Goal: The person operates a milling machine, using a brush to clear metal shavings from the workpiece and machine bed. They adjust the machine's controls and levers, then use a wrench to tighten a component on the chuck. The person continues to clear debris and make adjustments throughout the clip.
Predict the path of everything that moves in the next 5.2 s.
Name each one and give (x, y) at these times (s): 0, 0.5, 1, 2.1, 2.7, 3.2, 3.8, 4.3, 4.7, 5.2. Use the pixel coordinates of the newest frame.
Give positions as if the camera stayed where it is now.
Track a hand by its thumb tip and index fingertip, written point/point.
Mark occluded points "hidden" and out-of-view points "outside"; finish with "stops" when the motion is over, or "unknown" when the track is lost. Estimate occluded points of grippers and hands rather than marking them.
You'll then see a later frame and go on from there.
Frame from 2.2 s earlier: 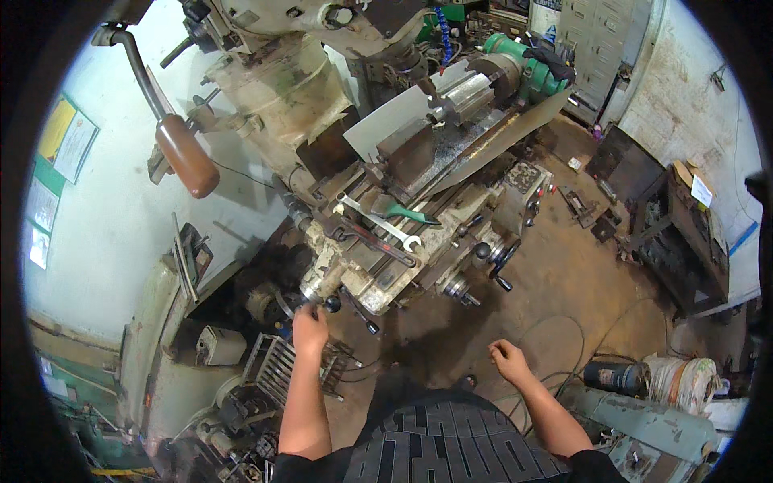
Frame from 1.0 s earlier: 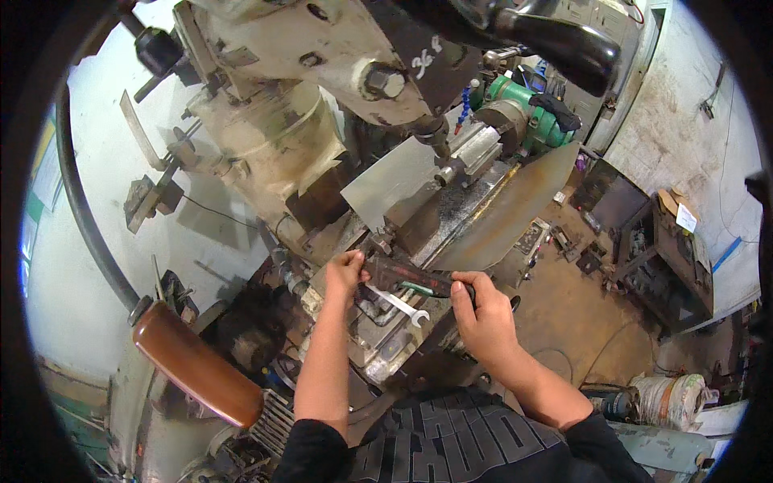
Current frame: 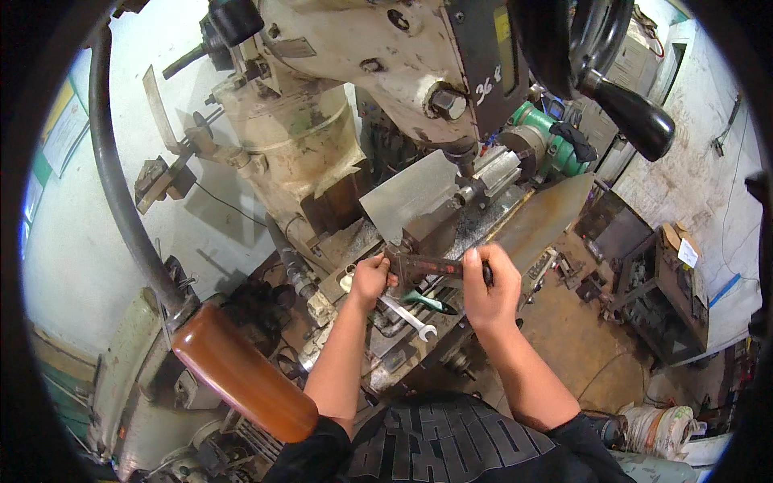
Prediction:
red-handled pipe wrench: (432, 267) (410, 247) (360, 267) (399, 334) (399, 334) (399, 334) hidden hidden hidden hidden
tailstock screw knob: (393, 256) (392, 257) hidden (398, 253) hidden hidden hidden hidden (391, 274) (391, 274)
left hand: (387, 258)/(397, 259) (391, 264)/(400, 266) (330, 268)/(332, 272) (386, 247)/(386, 262) (377, 306)/(386, 335) (471, 434)/(465, 444) (481, 416)/(482, 424) (524, 415)/(527, 418) (595, 375)/(595, 377) (574, 338)/(571, 341)
right hand: (469, 251)/(469, 258) (408, 180)/(410, 201) (373, 236)/(369, 246) (489, 375)/(486, 381) (566, 438)/(562, 444) (612, 341)/(608, 346) (619, 201)/(613, 205) (533, 92)/(525, 95) (494, 95)/(500, 107) (496, 97)/(495, 104)

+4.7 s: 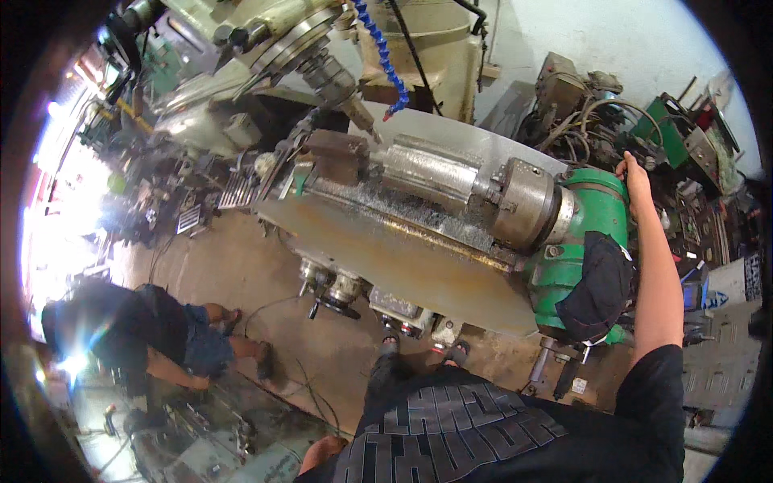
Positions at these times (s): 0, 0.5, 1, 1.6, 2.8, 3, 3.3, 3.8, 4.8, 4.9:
black cloth: (597, 287) (597, 287) (597, 287) (591, 286) (602, 253) stops
two-handled metal crank: (554, 361) (554, 361) (548, 349) (562, 357) (567, 366) (565, 365) (564, 363) (569, 366) (568, 360) (579, 369)
left hand: (346, 439)/(348, 441) (370, 398)/(372, 398) (516, 381)/(517, 373) (560, 365)/(553, 375) (561, 362)/(554, 357) (563, 361)/(554, 356) (565, 359)/(553, 354) (533, 354)/(515, 351) (526, 355)/(520, 364) (527, 355)/(522, 366)
right hand: (623, 153)/(618, 173) (632, 166)/(630, 178) (581, 375)/(574, 368) (594, 298)/(602, 286) (528, 365)/(520, 350) (528, 365)/(524, 349) (530, 365)/(527, 351) (579, 385)/(573, 368) (615, 296)/(619, 298) (615, 296)/(619, 298)

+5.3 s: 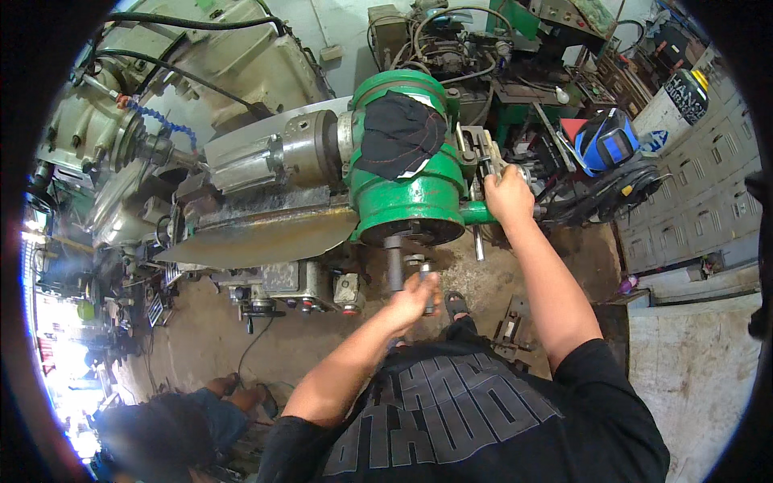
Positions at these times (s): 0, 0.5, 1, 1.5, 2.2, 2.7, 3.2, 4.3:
left hand: (431, 271)/(434, 287) (450, 270)/(452, 283) (446, 267)/(451, 282) (416, 268)/(425, 286) (413, 264)/(426, 281) (413, 274)/(411, 289) (409, 266)/(408, 283) (429, 309)/(408, 263)
right hand: (495, 175)/(508, 175) (493, 177)/(509, 175) (493, 177)/(509, 173) (492, 176)/(507, 173) (494, 175)/(507, 173) (496, 176)/(509, 175) (506, 221)/(502, 229) (447, 264)/(439, 266)

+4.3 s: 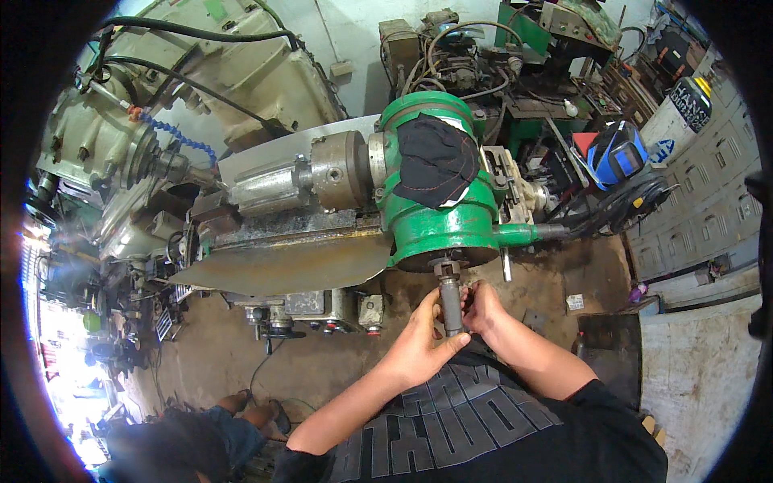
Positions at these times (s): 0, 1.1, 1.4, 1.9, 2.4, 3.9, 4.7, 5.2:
two-handled metal crank: (448, 278) (458, 279) (461, 275) (458, 274) (447, 279) (460, 271) (467, 292) (467, 292)
left hand: (466, 332)/(443, 287) (471, 340)/(435, 295) (474, 334)/(444, 289) (423, 276)/(433, 268) (469, 284)/(434, 260) (480, 267)/(437, 251) (259, 399)/(262, 388) (161, 277)/(169, 270)
right hand: (471, 284)/(463, 286) (478, 283)/(477, 274) (467, 284)/(470, 266) (480, 296)/(472, 285) (466, 88)/(462, 91) (414, 53)/(416, 54) (474, 108)/(467, 98) (475, 137)/(471, 133)

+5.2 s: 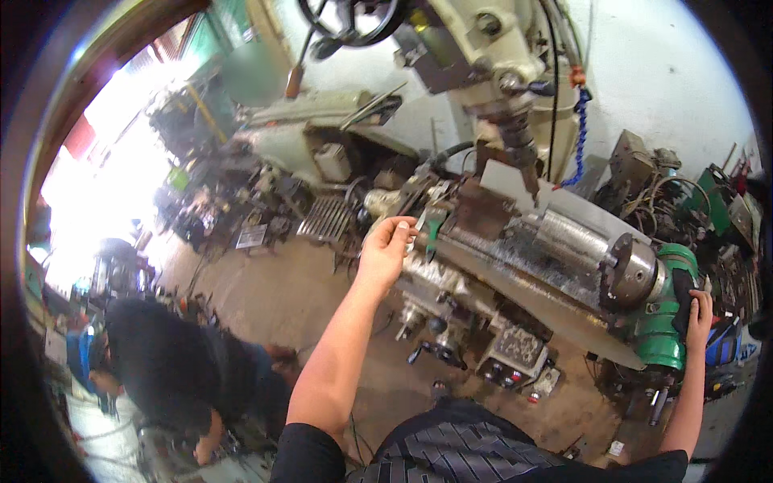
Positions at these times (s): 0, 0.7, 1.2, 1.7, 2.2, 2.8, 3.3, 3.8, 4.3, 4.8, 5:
red-handled pipe wrench: hidden hidden (392, 228) (392, 228) (392, 228) (392, 228) (392, 228) (392, 228) (392, 228) (409, 200) (402, 186)
tailstock screw knob: (441, 193) (449, 195) (448, 192) (460, 200) (464, 200) (460, 184) (460, 190) (462, 189) (456, 197) stops
left hand: (407, 226)/(415, 225) (450, 216)/(457, 193) (448, 186)/(447, 197) (469, 188)/(468, 198) (474, 191)/(473, 194) (462, 186)/(468, 182) (459, 171)/(466, 187) (460, 174)/(466, 186) (461, 180)/(468, 182) (418, 174)/(427, 171) (415, 181)/(428, 173)
right hand: (696, 300)/(694, 295) (695, 331)/(708, 318) (468, 445)/(473, 446) (383, 468)/(381, 468) (389, 454)/(386, 452) (403, 452)/(402, 452) (453, 457)/(452, 455) (433, 406)/(437, 403) (381, 235)/(395, 231) (398, 230)/(411, 228) (403, 212)/(411, 220)

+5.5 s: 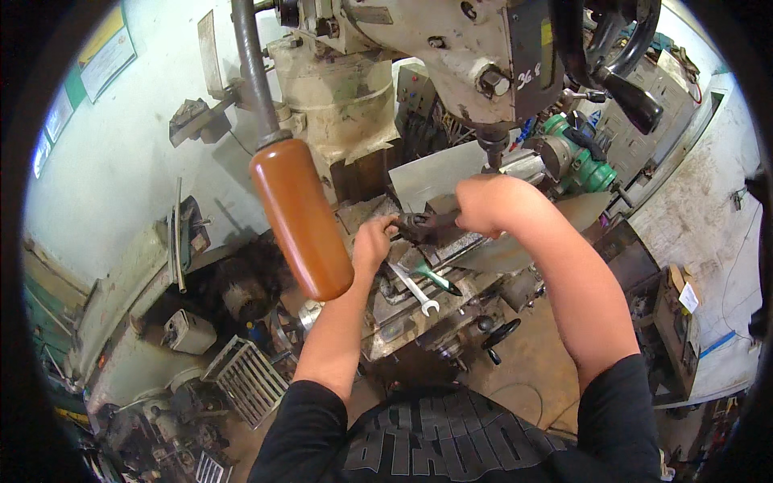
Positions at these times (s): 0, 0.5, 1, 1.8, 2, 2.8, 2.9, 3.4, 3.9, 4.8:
red-handled pipe wrench: (435, 227) (438, 228) (436, 250) (446, 269) (444, 273) (442, 275) (442, 276) (417, 290) (381, 280) (393, 291)
left hand: (393, 227)/(393, 218) (397, 231)/(401, 219) (390, 230)/(403, 216) (388, 227)/(403, 213) (393, 225)/(405, 214) (397, 224)/(405, 215) (395, 225)/(405, 215) (358, 237)/(368, 224) (317, 272)/(315, 263) (223, 198)/(226, 180)
right hand: (479, 226)/(478, 220) (464, 222)/(468, 215) (470, 288)/(463, 268) (458, 307)/(469, 309) (454, 311)/(464, 312) (451, 311)/(460, 307) (452, 310)/(461, 307) (424, 318)/(437, 322) (388, 318)/(397, 305) (517, 351)/(515, 349)

